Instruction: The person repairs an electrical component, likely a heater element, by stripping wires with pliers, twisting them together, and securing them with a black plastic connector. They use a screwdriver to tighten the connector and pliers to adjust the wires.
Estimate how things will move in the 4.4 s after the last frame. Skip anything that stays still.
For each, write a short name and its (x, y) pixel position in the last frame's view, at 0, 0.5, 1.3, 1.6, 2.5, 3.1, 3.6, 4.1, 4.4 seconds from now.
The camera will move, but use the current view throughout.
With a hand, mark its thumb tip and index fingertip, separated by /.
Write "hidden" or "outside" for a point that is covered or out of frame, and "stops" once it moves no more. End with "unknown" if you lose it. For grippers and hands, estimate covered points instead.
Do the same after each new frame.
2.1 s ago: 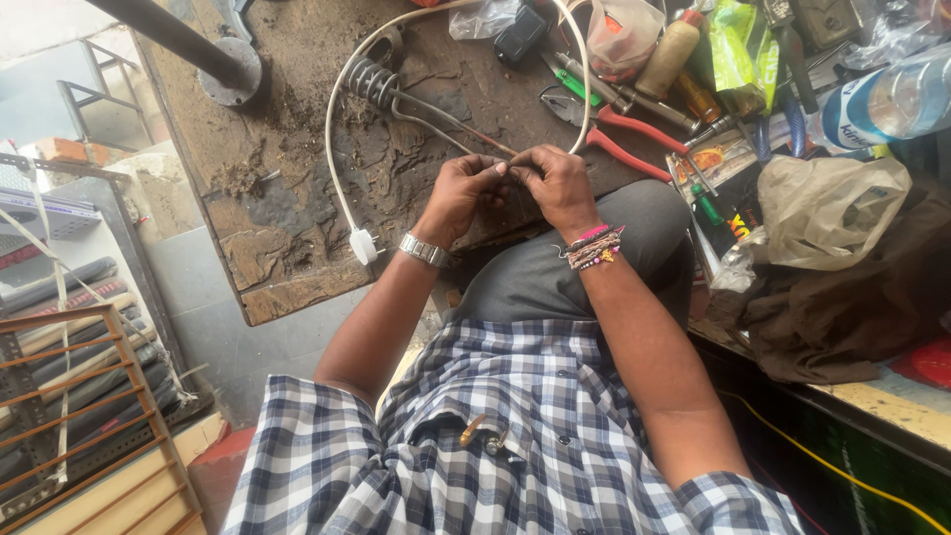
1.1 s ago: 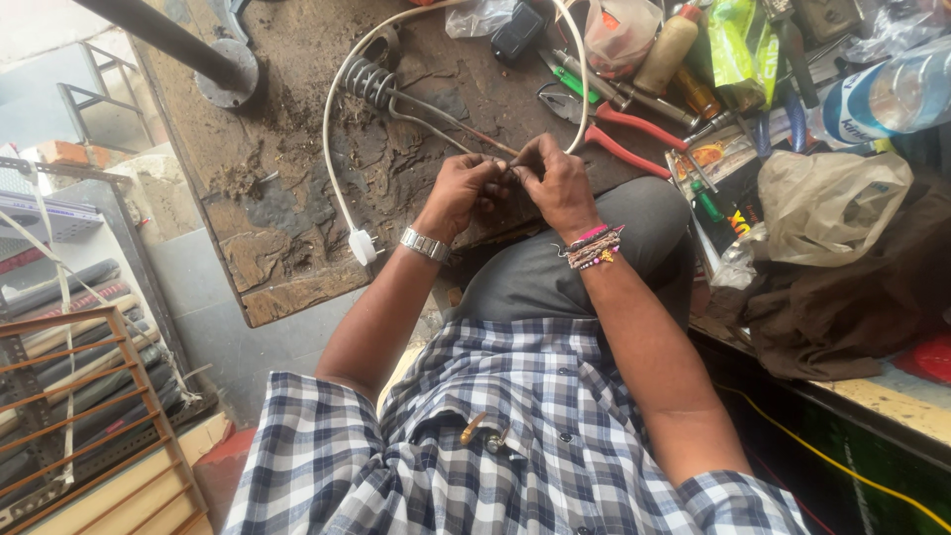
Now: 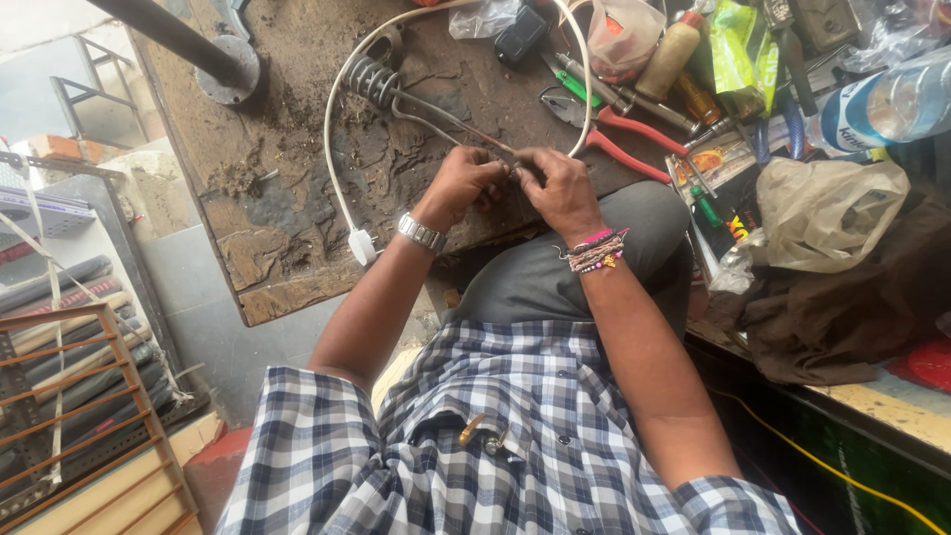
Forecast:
black plastic connector housing half: (519, 34) (519, 34) (519, 34) (519, 34) (519, 34) (519, 34) (519, 34) (519, 34) (534, 23)
left hand: (505, 165)/(506, 173) (508, 166)/(508, 176) (502, 159)/(506, 171) (501, 158)/(504, 171) (504, 161)/(506, 175) (507, 164)/(509, 177) (497, 159)/(502, 177) (502, 152)/(497, 153) (539, 53)/(523, 12)
right hand: (520, 171)/(520, 154) (520, 172)/(521, 166) (519, 176)/(517, 162) (517, 175)/(520, 165) (518, 177)/(516, 163) (517, 176)/(516, 166) (518, 173)/(517, 163) (512, 173)/(512, 156) (547, 140)/(547, 125)

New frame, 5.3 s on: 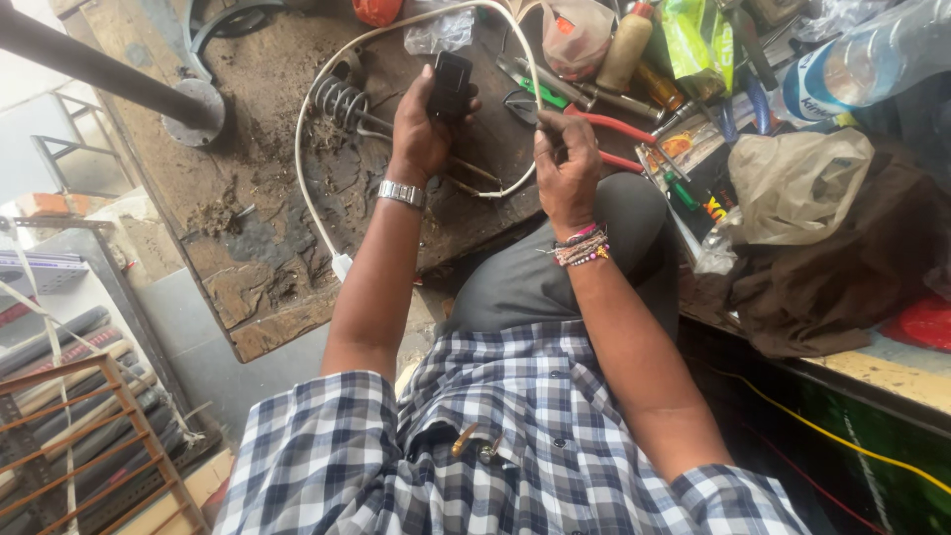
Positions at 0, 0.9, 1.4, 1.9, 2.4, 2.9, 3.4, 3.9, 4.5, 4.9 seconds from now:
green-handled screwdriver: (679, 190) (683, 167) (500, 119) (496, 130) (493, 124) (498, 121) (500, 124) (502, 124) (494, 125) (494, 123)
left hand: (423, 70)/(453, 68) (417, 77)/(446, 66) (421, 87)/(438, 68) (439, 89)/(453, 69) (446, 92)/(457, 71) stops
right hand: (538, 133)/(540, 115) (689, 168)/(693, 156) (496, 120)/(505, 111) (487, 131)/(494, 116) (477, 132)/(476, 117) (492, 129)/(479, 124) (482, 141)/(494, 104) (493, 125)/(506, 91) (485, 136)/(479, 127) (483, 133)/(479, 122)

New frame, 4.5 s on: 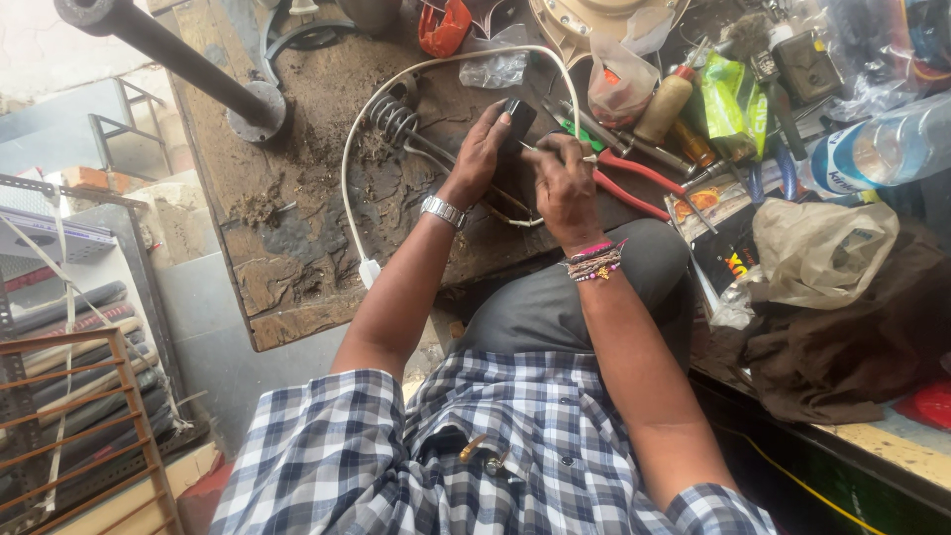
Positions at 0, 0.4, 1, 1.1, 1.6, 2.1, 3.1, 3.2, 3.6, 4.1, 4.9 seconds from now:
green-handled screwdriver: (544, 156) (544, 154) (545, 155) (543, 158) hidden hidden hidden hidden (570, 128) (563, 132) (554, 130)
right hand: (533, 165)/(529, 156) (532, 162)/(530, 151) (541, 155)/(550, 144) (536, 164)/(542, 149) (811, 189)/(798, 201) (773, 280)/(780, 288) (826, 231)/(847, 226) (834, 188)/(860, 176) (551, 126)/(568, 110) (562, 132)/(571, 122) (560, 132)/(563, 128)

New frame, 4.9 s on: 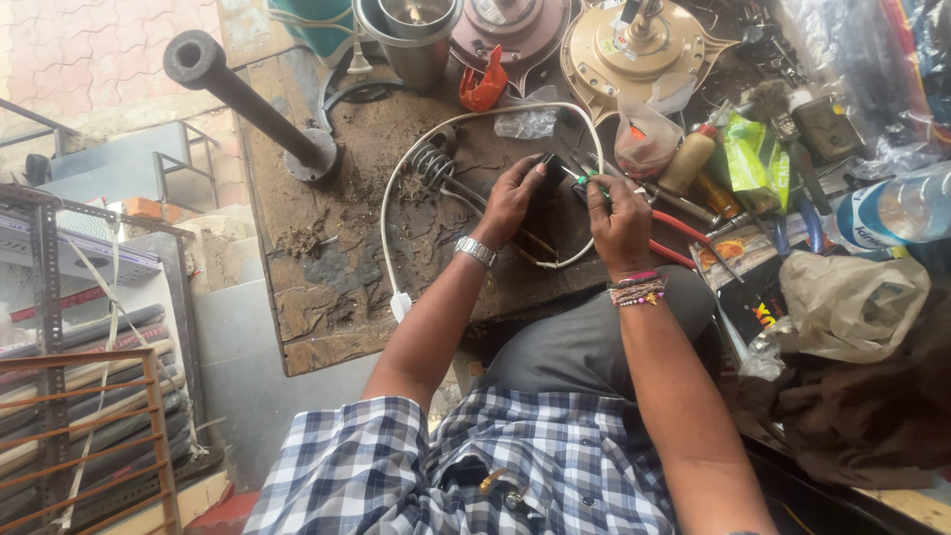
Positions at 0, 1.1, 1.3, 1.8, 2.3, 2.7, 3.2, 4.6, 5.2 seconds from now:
left hand: (541, 167)/(550, 158) (546, 168)/(550, 158) (545, 169)/(551, 159) (547, 169)/(550, 160) (546, 170)/(551, 161) (546, 172)/(550, 162) (545, 171)/(550, 162) (537, 161)/(550, 162) (523, 154)/(542, 157)

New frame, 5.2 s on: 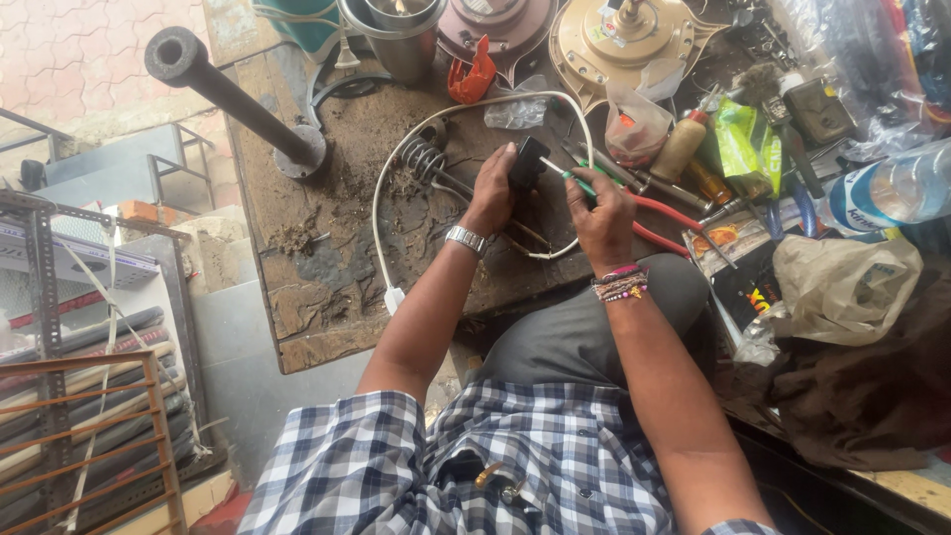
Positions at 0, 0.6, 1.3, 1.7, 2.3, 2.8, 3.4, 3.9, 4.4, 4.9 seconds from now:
black plastic connector housing half: (528, 162) (528, 161) (529, 160) (528, 160) (525, 164) (526, 163) (520, 159) (519, 164) (521, 167) (507, 160)
black plastic connector housing half: hidden hidden hidden hidden hidden hidden (540, 178) (538, 189) (548, 193) (546, 204)
green-handled screwdriver: (575, 180) (563, 192) (562, 184) (565, 187) (567, 192) (569, 192) (569, 196) (561, 204) stops
left hand: (509, 146)/(528, 147) (512, 149)/(529, 147) (517, 151)/(528, 143) (519, 152)/(528, 145) (535, 164)/(527, 143) (537, 165)/(529, 144) (524, 157)/(529, 146) (515, 159)/(525, 146) (512, 161)/(515, 141) (502, 159)/(498, 136)
right hand: (568, 179)/(575, 172) (554, 184)/(563, 189) (562, 191)/(554, 182) (560, 192)/(563, 178) (564, 187)/(569, 181) (563, 197)/(570, 185) (556, 196)/(572, 193) (543, 206)/(556, 184) (540, 210)/(563, 172) (541, 227)/(561, 188)

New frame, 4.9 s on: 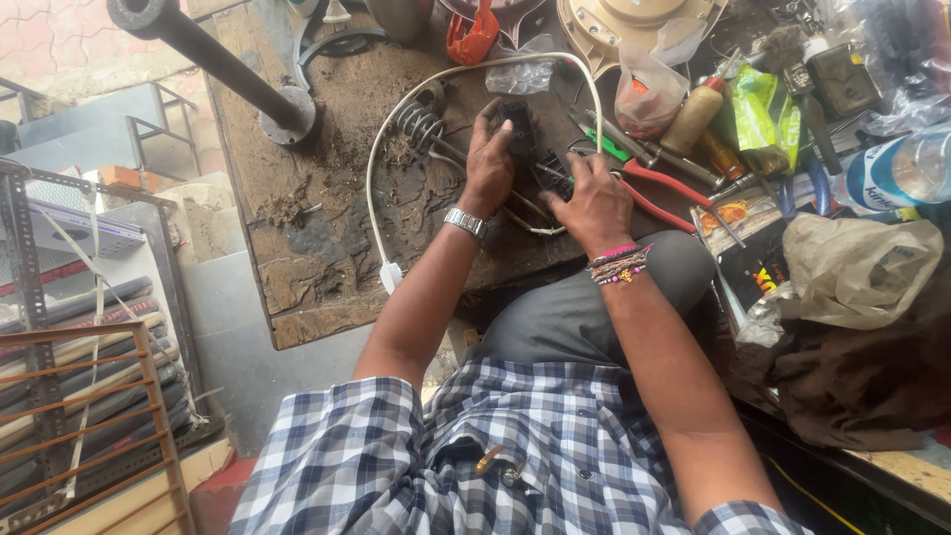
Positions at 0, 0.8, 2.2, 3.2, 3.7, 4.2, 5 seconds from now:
black plastic connector housing half: (514, 125) (516, 123) (531, 149) (510, 133) (502, 133) stops
black plastic connector housing half: (553, 174) (583, 134) (560, 137) (537, 118) stops
green-handled screwdriver: (569, 180) (607, 166) (572, 176) (615, 147) stops
left hand: (508, 124)/(504, 98) (512, 140)/(505, 99) (539, 133)/(535, 113) (514, 104)/(506, 102) (562, 173)/(555, 176) (553, 152)/(550, 153) (468, 136)/(471, 142)
right hand: (547, 198)/(571, 157) (581, 156)/(606, 127) (550, 166)/(579, 128) (612, 137)/(637, 114) (612, 139)/(622, 128) stops

